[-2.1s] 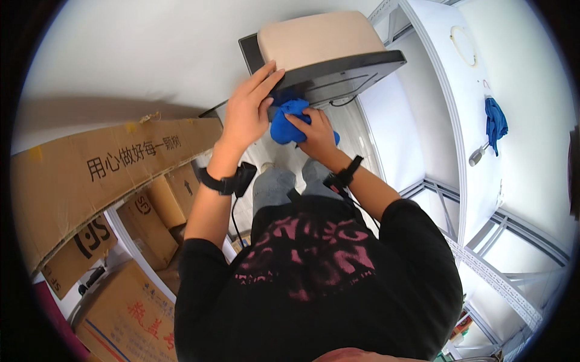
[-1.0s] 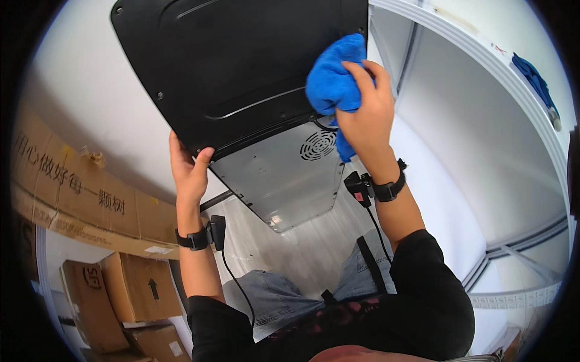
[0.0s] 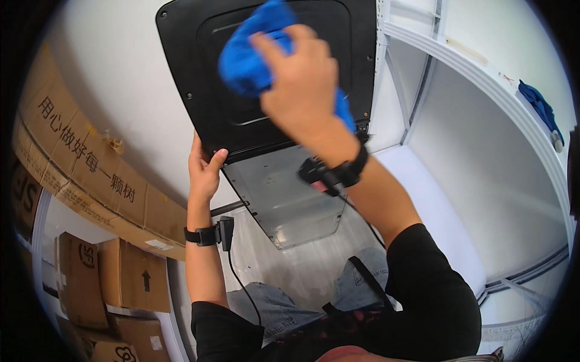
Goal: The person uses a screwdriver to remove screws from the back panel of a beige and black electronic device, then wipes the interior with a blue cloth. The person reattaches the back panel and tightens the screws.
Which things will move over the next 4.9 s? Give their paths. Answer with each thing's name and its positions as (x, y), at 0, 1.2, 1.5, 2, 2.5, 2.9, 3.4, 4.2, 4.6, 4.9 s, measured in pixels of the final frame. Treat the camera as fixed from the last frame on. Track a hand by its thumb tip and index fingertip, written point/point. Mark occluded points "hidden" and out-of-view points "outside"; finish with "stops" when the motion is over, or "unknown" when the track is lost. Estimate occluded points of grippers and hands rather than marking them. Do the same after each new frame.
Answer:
blue cleaning cloth: (254, 54) (314, 134) (254, 154) (288, 157) (255, 175) (266, 181) (250, 186) (312, 166) (333, 159) (330, 164)
left hand: (226, 148)/(208, 120) (220, 149)/(205, 123) (220, 148)/(206, 122) (217, 148)/(203, 124) (221, 146)/(203, 121) (212, 143)/(202, 122) (217, 144)/(205, 124) (225, 159)/(199, 145) (270, 184)/(269, 163) (269, 199)/(264, 176)
right hand: (276, 75)/(264, 45) (326, 154)/(321, 122) (264, 173)/(251, 147) (301, 179)/(289, 149) (271, 187)/(255, 169) (282, 186)/(267, 172) (265, 191)/(251, 177) (320, 182)/(315, 158) (340, 175)/(339, 150) (337, 181)/(335, 155)

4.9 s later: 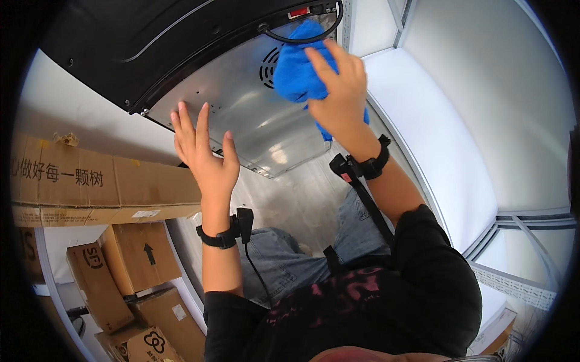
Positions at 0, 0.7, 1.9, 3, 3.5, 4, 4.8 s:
blue cleaning cloth: (301, 67) (316, 64) (201, 132) (230, 150) (317, 95) (303, 112) (274, 99)
left hand: (225, 132)/(209, 103) (226, 144)/(218, 122) (194, 155)/(188, 142) (197, 157)/(199, 145) (228, 154)/(205, 144) (227, 167)/(202, 146) (231, 170)/(208, 147)
right hand: (317, 89)/(305, 53) (336, 88)/(320, 56) (225, 134)/(199, 126) (244, 155)/(225, 150) (314, 112)/(321, 83) (304, 128)/(305, 105) (276, 122)/(272, 87)

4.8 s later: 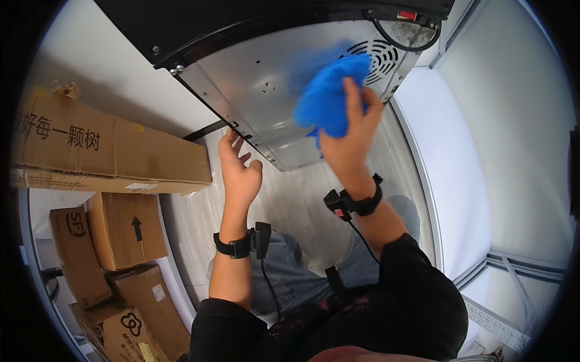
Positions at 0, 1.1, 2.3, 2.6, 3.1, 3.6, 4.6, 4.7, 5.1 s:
blue cleaning cloth: (330, 95) (311, 127) (356, 132) (356, 134) (273, 158) (349, 140) (324, 158) stops
left hand: (252, 161)/(231, 129) (245, 163)/(223, 127) (245, 165)/(225, 131) (247, 167)/(228, 132) (250, 162)/(233, 133) (249, 153)/(229, 134) (266, 158)/(254, 152) stops
right hand: (322, 121)/(334, 82) (315, 142)/(320, 121) (350, 140)/(371, 121) (349, 143)/(368, 123) (283, 169)/(279, 151) (344, 150)/(360, 134) (319, 166)/(328, 152) (322, 164)/(332, 150) (326, 162)/(338, 149)

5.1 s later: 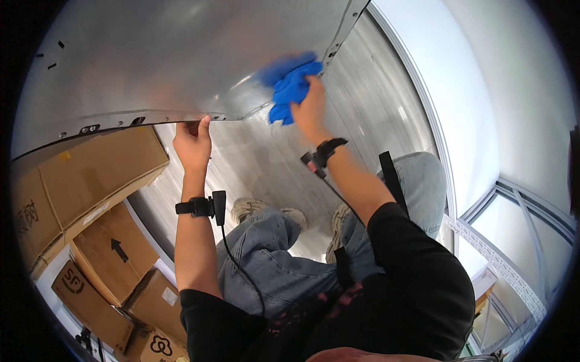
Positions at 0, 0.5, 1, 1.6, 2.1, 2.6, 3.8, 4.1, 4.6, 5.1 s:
blue cleaning cloth: (291, 89) (270, 104) (262, 110) (257, 103) (287, 50) (292, 71) hidden hidden hidden hidden
left hand: (207, 116)/(195, 115) (205, 117)/(209, 123) (208, 117)/(202, 124) (212, 115)/(207, 124) (241, 137)/(238, 130) (285, 140)/(263, 57) unknown
right hand: (293, 97)/(305, 76) (265, 113)/(281, 95) (262, 121)/(274, 98) (261, 118)/(264, 95) (281, 63)/(306, 21) (292, 113)/(327, 32) unknown

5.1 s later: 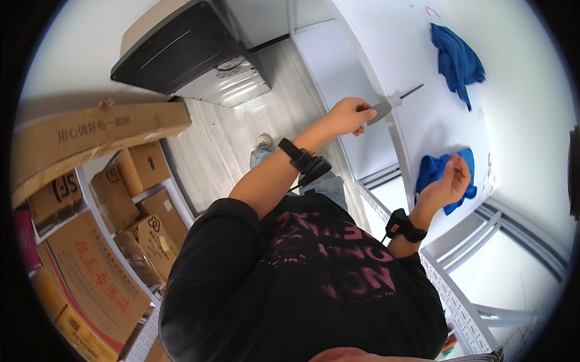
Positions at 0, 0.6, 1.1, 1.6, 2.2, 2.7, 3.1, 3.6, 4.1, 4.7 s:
gray-handled screwdriver: (389, 104) (200, 77) (177, 85) (167, 81) (168, 79) (166, 77) (163, 76) (161, 78) (164, 80) (161, 84)
left hand: (375, 111)/(371, 113) (197, 101)/(211, 97) (178, 87)/(185, 95) (164, 44)/(176, 41) (164, 42)/(175, 40) (164, 42)/(174, 40) (164, 43)/(174, 43) stops
right hand: (450, 163)/(459, 159) (212, 91)/(217, 78) (182, 95)/(192, 84) (176, 88)/(181, 78) (181, 85)/(182, 79) (178, 84)/(182, 77) (170, 86)/(178, 76) (168, 90)/(173, 79) (168, 97)/(182, 81) (167, 96)/(176, 83)

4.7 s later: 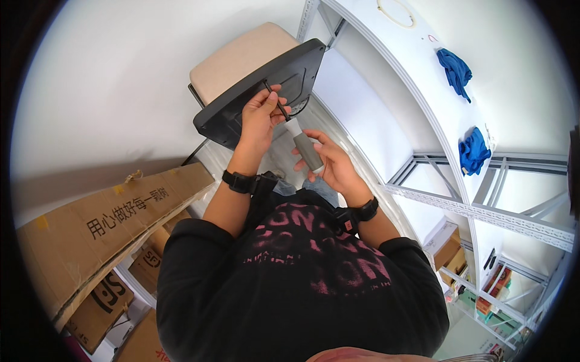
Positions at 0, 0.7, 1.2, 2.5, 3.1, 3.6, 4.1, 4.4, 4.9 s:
gray-handled screwdriver: (298, 135) (299, 136) (300, 136) (310, 142) (380, 146) (438, 131) (445, 130) (446, 126) (393, 106)
small black screw: hidden hidden hidden (268, 89) (360, 89) (400, 86) (427, 85) (439, 85) (439, 85)
left hand: (274, 93)/(280, 89) (273, 92)/(280, 87) (274, 92)/(279, 86) (263, 91)/(278, 87) (357, 86)/(361, 88) (429, 75)/(429, 77) (430, 86)/(430, 85) (429, 87)/(430, 82) (360, 64)/(364, 66)
right hand: (315, 146)/(304, 133) (314, 150)/(303, 137) (318, 152)/(307, 136) (326, 161)/(321, 143) (388, 156)/(383, 146) (440, 139)/(437, 133) (448, 137)/(445, 132) (448, 133)/(445, 129) (404, 114)/(392, 107)

